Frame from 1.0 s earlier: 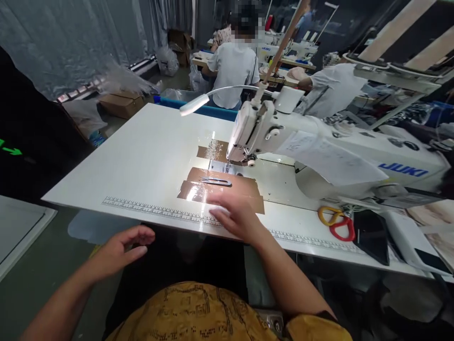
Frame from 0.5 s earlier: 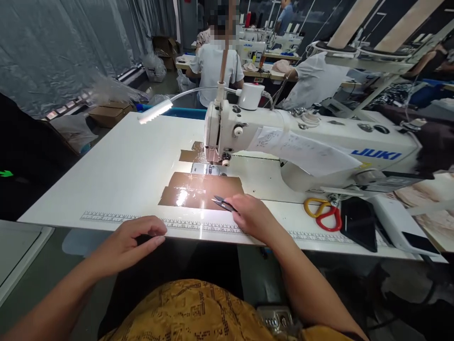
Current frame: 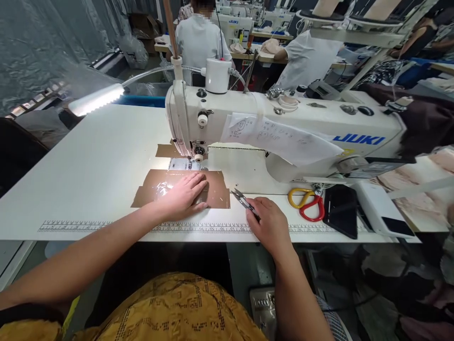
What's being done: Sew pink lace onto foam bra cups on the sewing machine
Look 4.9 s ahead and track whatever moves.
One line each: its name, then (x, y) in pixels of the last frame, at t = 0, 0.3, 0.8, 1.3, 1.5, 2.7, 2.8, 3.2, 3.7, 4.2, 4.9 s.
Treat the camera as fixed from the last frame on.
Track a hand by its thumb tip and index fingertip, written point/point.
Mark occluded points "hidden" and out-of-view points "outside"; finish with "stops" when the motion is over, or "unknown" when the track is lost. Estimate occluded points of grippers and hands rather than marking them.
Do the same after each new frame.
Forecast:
left hand: (209, 204)/(208, 182) (232, 244)/(236, 208) (232, 217)/(234, 190) (192, 241)/(205, 211) (161, 226)/(167, 196) (162, 293)/(194, 255) (164, 268)/(189, 234) (142, 242)/(151, 207) (162, 192)/(159, 168) (165, 155)/(159, 143) (176, 159)/(166, 142)

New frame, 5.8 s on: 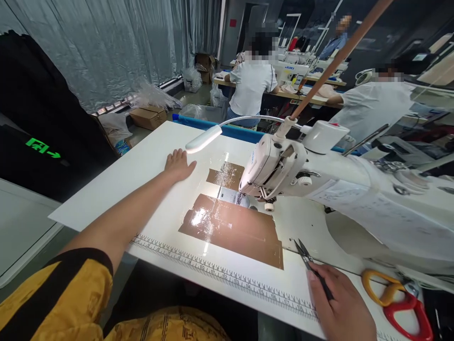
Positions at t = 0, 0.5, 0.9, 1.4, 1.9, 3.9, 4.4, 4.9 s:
left hand: (199, 161)/(186, 151) (212, 184)/(210, 169) (210, 266)/(219, 233) (202, 244)/(205, 215) (290, 265)/(286, 229) unknown

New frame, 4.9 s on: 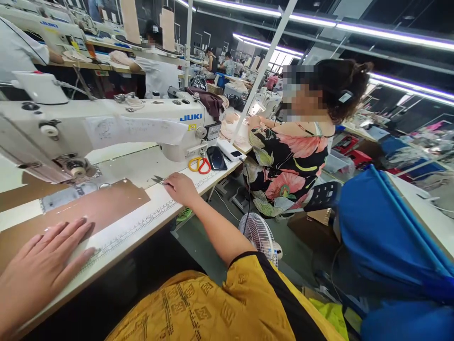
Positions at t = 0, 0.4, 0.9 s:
left hand: (85, 250)/(92, 220) (78, 265)/(76, 239) (75, 284)/(69, 256)

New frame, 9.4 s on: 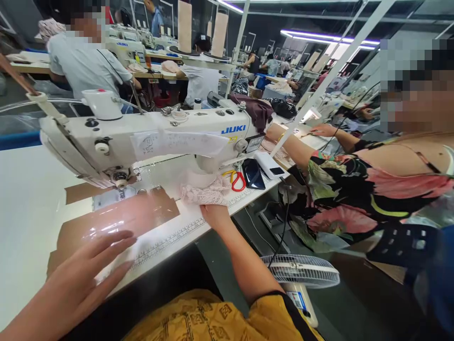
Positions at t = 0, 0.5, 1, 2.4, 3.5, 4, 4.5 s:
small black thread snips: hidden hidden (201, 210) (213, 206) (211, 196) (217, 193) (217, 193)
pink lace bra cup: hidden (191, 194) (160, 231) (159, 245) (147, 258) (15, 328) (3, 326)
pink lace bra cup: hidden hidden (177, 202) (151, 195) (157, 196) (158, 200) (151, 211)
left hand: (133, 262)/(145, 236) (174, 188)/(171, 176) (169, 184)/(171, 192) (180, 213)/(175, 213) (167, 230)/(177, 214) (16, 247)/(23, 231) (23, 284)/outside
right hand: (200, 201)/(194, 190) (200, 204)/(191, 198) (195, 211)/(196, 209) (207, 201)/(197, 201) (204, 198)/(203, 192) (180, 211)/(170, 209) (168, 204)/(171, 206)

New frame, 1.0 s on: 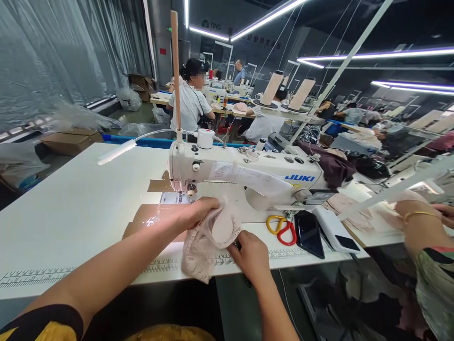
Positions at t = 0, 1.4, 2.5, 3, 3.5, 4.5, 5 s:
small black thread snips: (237, 243) (255, 247) (253, 234) (260, 233) stops
pink lace bra cup: (202, 246) (199, 259) (186, 265) (113, 266) (101, 258) (100, 229) (124, 223)
pink lace bra cup: (224, 225) (209, 210) (210, 213) (207, 216) (204, 224) (20, 269) (116, 316)
left hand: (223, 207)/(221, 214) (227, 238)/(221, 236) (210, 249)/(220, 237) (128, 210)/(130, 200) (113, 235)/(106, 211) (22, 250)/(72, 237) (124, 244)/(135, 227)
right hand: (233, 242)/(234, 241) (255, 240)/(241, 234) (247, 233)/(247, 226) (221, 235)/(212, 228) (217, 225)/(217, 227) (59, 253)/(73, 239) (165, 272)/(169, 262)

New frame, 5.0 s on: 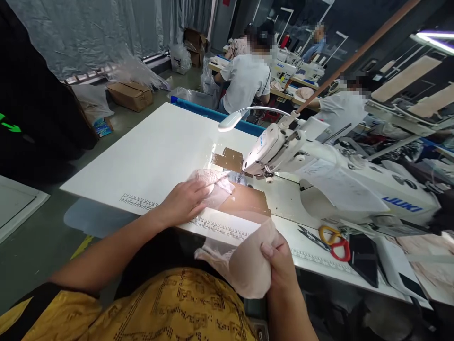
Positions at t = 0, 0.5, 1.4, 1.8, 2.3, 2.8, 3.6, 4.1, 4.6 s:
pink lace bra cup: (211, 187) (156, 158) (153, 153) stops
pink lace bra cup: (243, 262) (306, 242) (215, 262) (217, 244) (222, 224) (230, 225) (200, 240) (207, 231) (223, 217)
left hand: (205, 203)/(211, 192) (182, 189)/(182, 164) (211, 253)/(224, 210) (212, 244)/(216, 244) (176, 209)/(215, 220) (188, 282)/(173, 289) (201, 246)/(204, 235) (210, 225)/(206, 229) (224, 205)/(215, 211)
right hand: (265, 243)/(256, 234) (257, 246)/(253, 239) (218, 256)/(216, 256) (226, 234)/(229, 210) (241, 228)/(237, 227) (243, 219)/(243, 219) (208, 236)/(212, 243) (215, 229)/(215, 220) (228, 208)/(226, 213)

